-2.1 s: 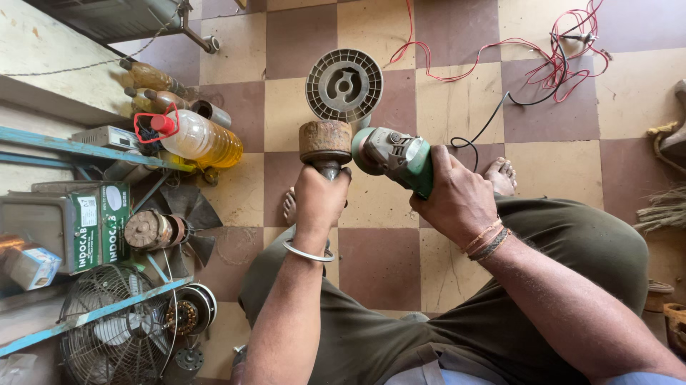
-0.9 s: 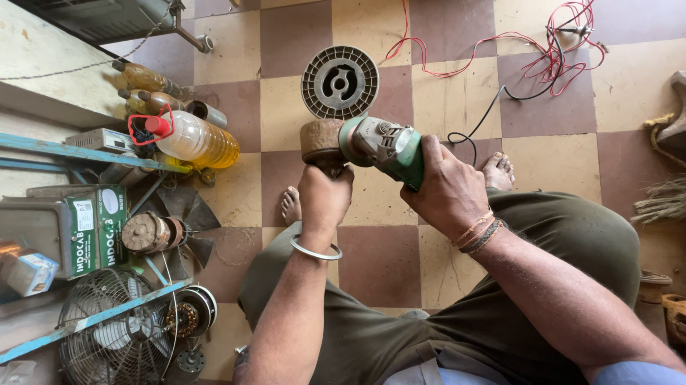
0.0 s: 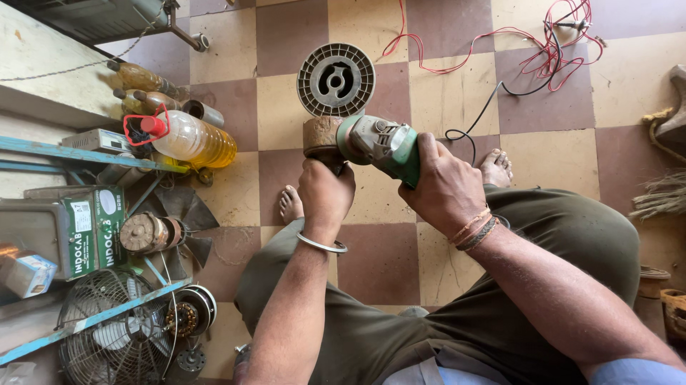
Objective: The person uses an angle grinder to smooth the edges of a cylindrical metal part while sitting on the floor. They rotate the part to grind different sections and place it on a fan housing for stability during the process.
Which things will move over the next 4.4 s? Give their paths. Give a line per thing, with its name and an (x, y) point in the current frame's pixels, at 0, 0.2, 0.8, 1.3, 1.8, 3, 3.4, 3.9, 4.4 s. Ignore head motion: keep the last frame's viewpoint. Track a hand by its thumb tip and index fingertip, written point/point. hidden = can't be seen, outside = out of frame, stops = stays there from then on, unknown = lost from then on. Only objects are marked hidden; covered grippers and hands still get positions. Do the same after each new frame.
rusty cylindrical metal part: (324, 141) (323, 142) (309, 138) (309, 144) (291, 158) (282, 162) (283, 157) (304, 159) (302, 152)
green angle grinder: (387, 148) (391, 150) (428, 133) (435, 136) (441, 132) (450, 131) (450, 132) (451, 128) (455, 126)
left hand: (347, 165)/(321, 167) (343, 165)/(319, 169) (331, 161)/(328, 159) (348, 166)/(339, 161) (246, 177)/(311, 135) (275, 159)/(259, 139) (319, 167)/(274, 141) (281, 163)/(284, 140) (283, 150)/(283, 144)
right hand: (405, 189)/(423, 147) (411, 188)/(426, 148) (434, 172)/(460, 137) (433, 176)/(460, 138) (438, 174)/(466, 136) (439, 167)/(466, 135) (439, 169)/(465, 136) (441, 168)/(464, 137) (443, 164)/(469, 132)

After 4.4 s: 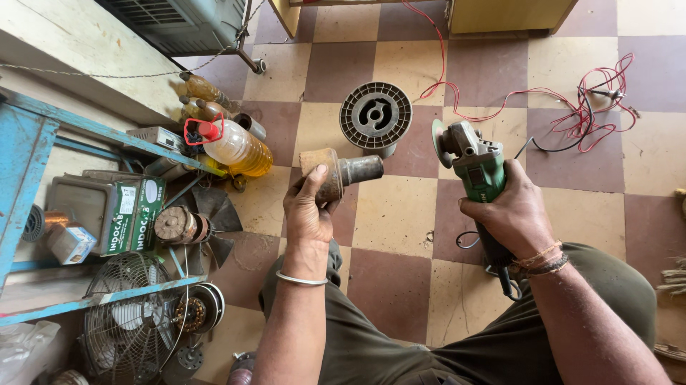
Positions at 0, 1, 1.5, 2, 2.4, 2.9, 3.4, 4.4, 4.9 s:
rusty cylindrical metal part: (334, 173) (343, 166) (335, 166) (334, 167) (340, 170) (347, 178) stops
green angle grinder: (478, 171) (459, 185) (472, 179) (486, 172) (476, 162) (422, 174) (411, 173) (407, 175) (405, 174)
left hand: (319, 168)/(319, 164) (328, 156)/(329, 152) (318, 159)/(326, 153) (308, 159)/(319, 153) (319, 163)/(325, 155) (322, 164)/(343, 166) (336, 160)/(349, 164) stops
right hand: (463, 204)/(491, 179) (440, 216)/(445, 189) (453, 195)/(459, 177) (484, 184)/(464, 170) (446, 189)/(463, 160) (425, 209)/(444, 168) (421, 208)/(438, 169) (416, 215)/(438, 173) (415, 214)/(438, 173)

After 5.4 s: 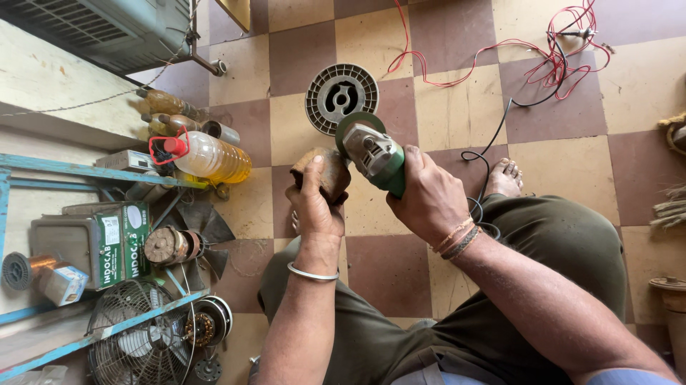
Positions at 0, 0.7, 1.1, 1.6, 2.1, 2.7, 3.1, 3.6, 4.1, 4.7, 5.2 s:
rusty cylindrical metal part: (325, 173) (323, 171) (325, 172) (319, 172) (317, 168) (318, 190) (327, 199) (315, 188) (307, 172) (312, 181) (310, 183)
green angle grinder: (376, 156) (376, 158) (376, 159) (372, 165) (424, 136) (427, 139) (423, 141) (441, 125) (419, 140) (371, 176) (366, 176)
left hand: (314, 161)/(309, 163) (309, 158)/(315, 154) (297, 160)/(321, 158) (291, 160)/(314, 157) (273, 174)/(303, 153) (274, 196)/(300, 157) (284, 208)/(307, 158) (319, 216)/(278, 176) (271, 172)/(295, 162) (279, 170)/(310, 164) (281, 169)/(310, 164)
right hand: (394, 193)/(407, 154) (393, 194)/(406, 154) (394, 193)/(406, 151) (392, 196)/(403, 158) (417, 176)/(440, 144) (418, 180)/(437, 143) (415, 182)/(431, 139) (431, 166)/(454, 131) (417, 177)/(439, 143) (390, 201)/(398, 163) (387, 199)/(394, 162)

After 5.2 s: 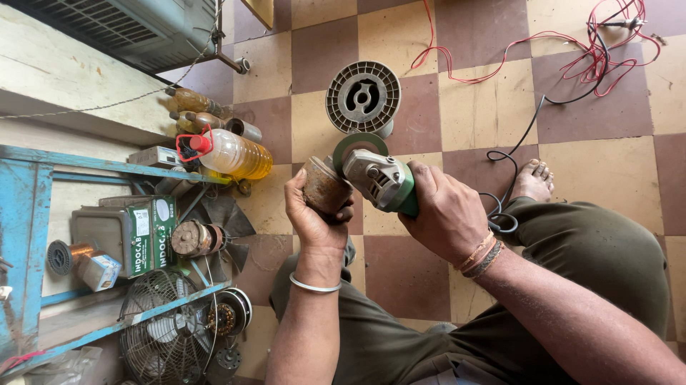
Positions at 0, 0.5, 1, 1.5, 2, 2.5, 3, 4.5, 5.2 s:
rusty cylindrical metal part: (326, 186) (326, 184) (330, 178) (332, 178) (309, 175) (310, 173) (299, 180) (310, 193) (325, 199)
green angle grinder: (383, 180) (382, 176) (395, 170) (396, 169) (396, 178) (420, 159) (415, 164) (389, 191) (395, 181)
left hand: (297, 171)/(326, 166) (310, 176)/(322, 169) (345, 185)/(310, 162) (358, 189)/(317, 159) (299, 180)/(285, 158) (268, 176)/(296, 156) (252, 191)/(309, 159) (266, 194)/(319, 148) (285, 181)/(332, 156)
right hand: (404, 204)/(412, 166) (401, 210)/(413, 169) (407, 210)/(420, 167) (408, 209)/(421, 170) (412, 216)/(424, 180) (426, 201)/(441, 163) (421, 208)/(429, 158) (403, 221)/(421, 173) (414, 214)/(423, 162)

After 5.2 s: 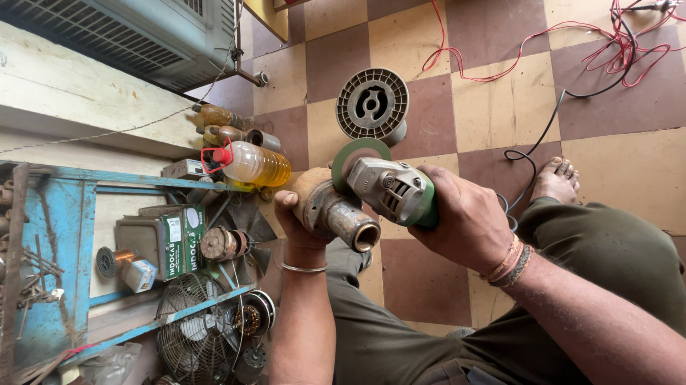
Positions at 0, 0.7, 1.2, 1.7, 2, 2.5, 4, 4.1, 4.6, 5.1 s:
rusty cylindrical metal part: (328, 207) (340, 216) (348, 216) (354, 220) (356, 223) (358, 230) (341, 211) (339, 209) (330, 198) (330, 192)
green angle grinder: (391, 189) (395, 191) (397, 186) (401, 188) (403, 191) (404, 197) (415, 189) stops
left hand: (288, 192)/(334, 166) (308, 192)/(349, 179) (314, 189)/(358, 189) (321, 192)/(363, 192) (325, 194)/(366, 191) (324, 199)/(362, 195) (302, 191)/(349, 176) (298, 186)/(350, 179) (288, 182)/(344, 171) (286, 181)/(340, 169)
right hand: (413, 221)/(418, 170) (415, 214)/(416, 168) (415, 209)/(422, 160) (421, 212)/(421, 165) (425, 212)/(421, 165) (420, 218)/(416, 167) (433, 213)/(433, 165) (435, 212)/(434, 165) (433, 214)/(432, 168) (435, 219)/(431, 173)

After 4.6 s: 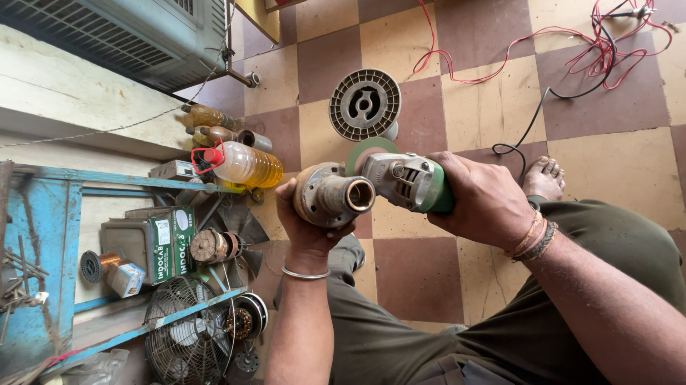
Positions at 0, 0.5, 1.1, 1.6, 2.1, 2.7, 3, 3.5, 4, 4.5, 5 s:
rusty cylindrical metal part: (327, 195) (327, 189) (324, 178) (322, 174) (314, 170) (299, 175) (301, 177) (304, 175) (303, 176) (295, 190) (292, 198)
green angle grinder: (408, 180) (410, 181) (405, 189) (403, 198) (410, 189) (447, 177) (447, 177) (450, 181) (449, 186) (439, 184) (408, 186)
left hand: (285, 179)/(341, 167) (283, 178)/(337, 166) (279, 172)/(326, 158) (283, 178)/(318, 158) (276, 173)/(307, 158) (255, 183)/(308, 160) (258, 185)/(307, 162) (261, 185)/(311, 163) (259, 191)/(298, 169) (244, 206)/(302, 167) (243, 208)/(309, 172)
right hand: (429, 209)/(428, 164) (431, 214)/(427, 169) (432, 221)/(430, 181) (428, 232)/(423, 191) (430, 231)/(422, 184) (426, 194)/(435, 180) (431, 179)/(435, 179) (428, 195)/(433, 187) (431, 211)/(432, 190) (425, 220)/(427, 193) (406, 227)/(409, 180)

